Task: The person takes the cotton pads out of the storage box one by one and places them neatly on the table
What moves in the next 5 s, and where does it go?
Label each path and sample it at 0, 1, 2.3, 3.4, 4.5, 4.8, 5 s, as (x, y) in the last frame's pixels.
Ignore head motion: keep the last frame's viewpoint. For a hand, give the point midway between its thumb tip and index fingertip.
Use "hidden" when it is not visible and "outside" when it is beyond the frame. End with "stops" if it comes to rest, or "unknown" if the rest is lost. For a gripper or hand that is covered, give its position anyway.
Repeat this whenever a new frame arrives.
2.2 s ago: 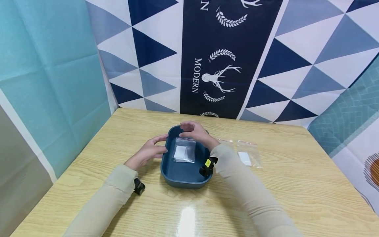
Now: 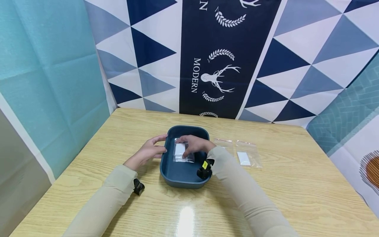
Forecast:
cotton pad in clear zip bag: (181, 149) (182, 140) (189, 138) (210, 147) (238, 157) (245, 159) (250, 159)
right hand: (185, 150) (186, 140) (193, 138) (215, 147) (242, 158) (249, 159) (254, 160)

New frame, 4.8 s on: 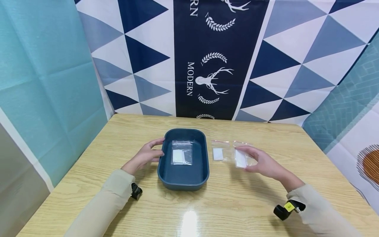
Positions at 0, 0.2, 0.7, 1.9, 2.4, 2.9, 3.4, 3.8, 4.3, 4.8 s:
cotton pad in clear zip bag: (241, 158) (246, 158) (253, 157) (266, 157) stops
right hand: (245, 159) (249, 159) (258, 158) (272, 158) (270, 160) (265, 156) (254, 154) (245, 149) (234, 143) (225, 137)

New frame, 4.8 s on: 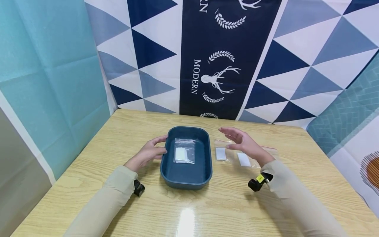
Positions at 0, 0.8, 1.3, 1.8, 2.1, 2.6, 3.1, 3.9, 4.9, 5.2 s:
right hand: (229, 137) (216, 129) (208, 122) (199, 120) (194, 121) (185, 132) (185, 143) (186, 154) stops

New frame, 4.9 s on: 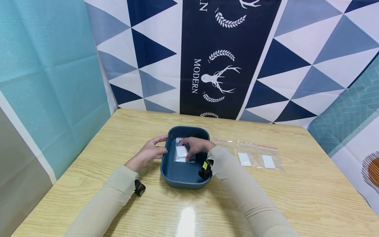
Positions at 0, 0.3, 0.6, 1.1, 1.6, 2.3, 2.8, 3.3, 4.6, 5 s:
cotton pad in clear zip bag: (182, 151) (182, 151) (183, 150) (182, 148) (181, 145) (181, 141) (185, 138) (192, 141) (224, 160) (228, 170)
right hand: (188, 153) (185, 151) (187, 152) (188, 150) (187, 147) (187, 143) (190, 140) (196, 142) (228, 160) (233, 170)

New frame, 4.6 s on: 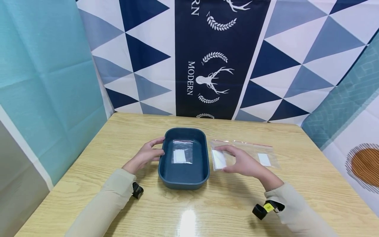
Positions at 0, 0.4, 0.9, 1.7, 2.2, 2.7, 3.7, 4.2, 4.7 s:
cotton pad in clear zip bag: (220, 159) (222, 168) (221, 177) (220, 179) stops
right hand: (224, 159) (229, 169) (229, 178) (227, 182) (227, 171) (225, 159) (214, 144) (207, 139) (199, 133)

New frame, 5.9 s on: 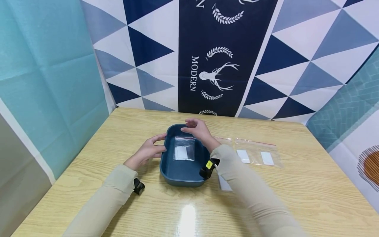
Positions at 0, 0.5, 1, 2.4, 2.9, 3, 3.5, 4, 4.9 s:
cotton pad in clear zip bag: (182, 151) (182, 151) (182, 151) (182, 147) (180, 141) (180, 141) (179, 136) (183, 137) (196, 143)
right hand: (189, 125) (187, 129) (184, 141) (187, 148) (186, 143) (185, 142) (184, 138) (188, 138) (200, 144)

